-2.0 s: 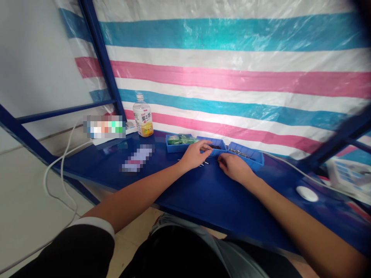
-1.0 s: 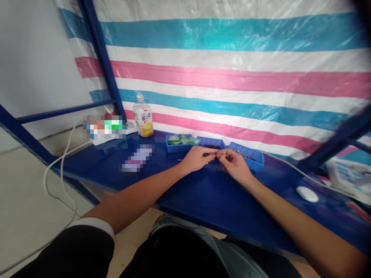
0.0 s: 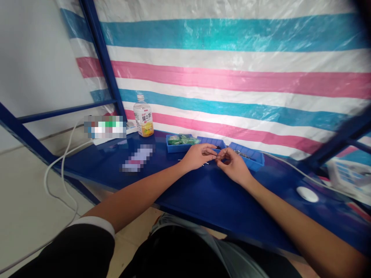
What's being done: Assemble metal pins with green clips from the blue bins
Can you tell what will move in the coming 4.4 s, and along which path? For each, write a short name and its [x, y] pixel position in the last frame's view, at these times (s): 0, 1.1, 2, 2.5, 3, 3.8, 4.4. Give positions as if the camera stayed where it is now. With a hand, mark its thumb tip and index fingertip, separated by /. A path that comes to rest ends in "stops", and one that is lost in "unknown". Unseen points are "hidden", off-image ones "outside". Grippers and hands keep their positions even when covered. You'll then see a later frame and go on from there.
pile of small metal pins: [205, 164] [205, 164] [205, 164] [205, 164] [198, 161] [210, 162] [215, 164]
left hand: [216, 158]/[217, 149] [213, 157]/[211, 153] [214, 157]/[212, 152] [205, 140]/[207, 139] [202, 137]/[204, 135] [210, 147]/[211, 146] [209, 147]/[211, 146]
right hand: [216, 161]/[219, 157] [214, 159]/[215, 157] [214, 161]/[212, 163] [221, 146]/[218, 155] [203, 172]/[193, 164] [215, 160]/[211, 160] [219, 157]/[213, 150]

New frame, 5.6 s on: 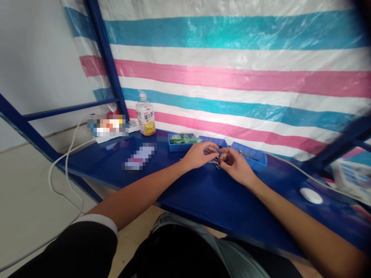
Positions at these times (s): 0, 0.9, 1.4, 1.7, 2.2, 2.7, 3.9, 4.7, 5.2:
thin metal pin: [220, 154] [218, 156] [217, 156] [217, 156] [230, 143] hidden hidden hidden hidden
left hand: [218, 155]/[218, 149] [216, 155]/[211, 150] [215, 159]/[217, 151] [217, 158]/[217, 148] [217, 165]/[220, 161] [214, 166]/[217, 164] [212, 160]/[217, 156] [215, 155]/[220, 150] [216, 155]/[210, 148]
right hand: [218, 161]/[219, 152] [218, 158]/[219, 154] [218, 158]/[218, 160] [216, 159]/[217, 162] [228, 148]/[227, 152] [238, 145]/[238, 152] [222, 154]/[224, 158] [227, 155]/[226, 153] [221, 158]/[220, 157]

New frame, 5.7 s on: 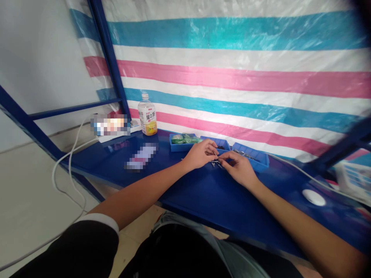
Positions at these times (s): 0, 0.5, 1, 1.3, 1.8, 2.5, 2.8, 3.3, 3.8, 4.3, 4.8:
left hand: [218, 159]/[216, 149] [220, 155]/[222, 152] [217, 158]/[213, 152] [219, 162]/[214, 153] [219, 158]/[217, 147] [215, 167]/[219, 162] [211, 165]/[217, 161] [217, 158]/[220, 152] [217, 157]/[223, 154] [218, 160]/[214, 153] [218, 157]/[217, 150]
right hand: [220, 160]/[219, 160] [223, 157]/[223, 155] [220, 158]/[220, 156] [221, 158]/[219, 158] [218, 161]/[217, 165] [230, 149]/[229, 157] [225, 153]/[225, 160] [222, 157]/[221, 154] [221, 159]/[222, 159] [222, 157]/[222, 152] [217, 161]/[216, 162]

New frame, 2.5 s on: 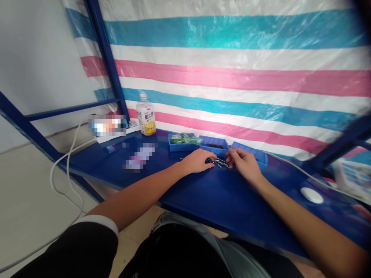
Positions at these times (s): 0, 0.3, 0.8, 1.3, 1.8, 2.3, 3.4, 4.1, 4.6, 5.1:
left hand: [214, 167]/[218, 161] [210, 165]/[216, 161] [216, 157]/[219, 152] [216, 156]/[222, 154] [217, 159]/[213, 153] [217, 157]/[216, 150] [212, 161]/[218, 155] [218, 158]/[220, 150] [220, 159]/[224, 158] [217, 161]/[214, 153]
right hand: [229, 149]/[228, 157] [224, 152]/[224, 160] [221, 156]/[220, 154] [220, 159]/[221, 158] [221, 157]/[221, 152] [216, 161]/[215, 161] [225, 152]/[224, 157] [221, 162]/[220, 155] [220, 159]/[223, 159] [223, 159]/[220, 149]

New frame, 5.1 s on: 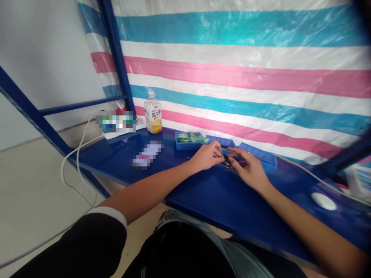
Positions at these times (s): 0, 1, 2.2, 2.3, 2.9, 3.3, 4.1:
left hand: [224, 161]/[221, 153] [222, 157]/[223, 149] [224, 156]/[226, 154] [225, 158]/[227, 155] [223, 157]/[228, 155] [223, 157]/[218, 150] [223, 158]/[223, 144]
right hand: [230, 159]/[227, 149] [229, 152]/[226, 156] [226, 160]/[227, 157] [225, 160]/[228, 159] [227, 158]/[230, 158] [227, 158]/[227, 153] [229, 155]/[225, 159]

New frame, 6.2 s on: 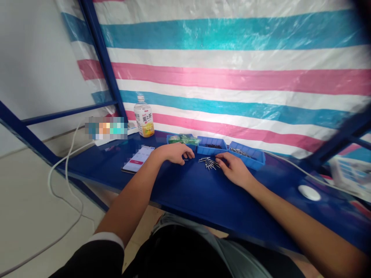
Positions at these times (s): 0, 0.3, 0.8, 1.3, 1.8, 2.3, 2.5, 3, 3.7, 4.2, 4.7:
thin metal pin: hidden hidden [216, 159] [219, 158] [219, 156] [217, 158] [217, 157] [220, 150] hidden hidden hidden
left hand: [181, 162]/[194, 159] [185, 164]/[196, 160] [213, 162]/[215, 157] [218, 161]/[218, 151] [216, 157]/[221, 154] [216, 160]/[210, 151] [215, 158]/[212, 151] [212, 155]/[215, 146] [210, 161]/[213, 160] [212, 173]/[214, 164] [207, 161]/[208, 159]
right hand: [218, 160]/[215, 158] [218, 159]/[216, 158] [218, 162]/[217, 161] [219, 165]/[219, 158] [220, 159]/[221, 158] [220, 159]/[217, 152] [218, 160]/[216, 158] [220, 156]/[218, 161] [225, 152]/[223, 162] [219, 163]/[219, 168] [217, 166]/[214, 162]

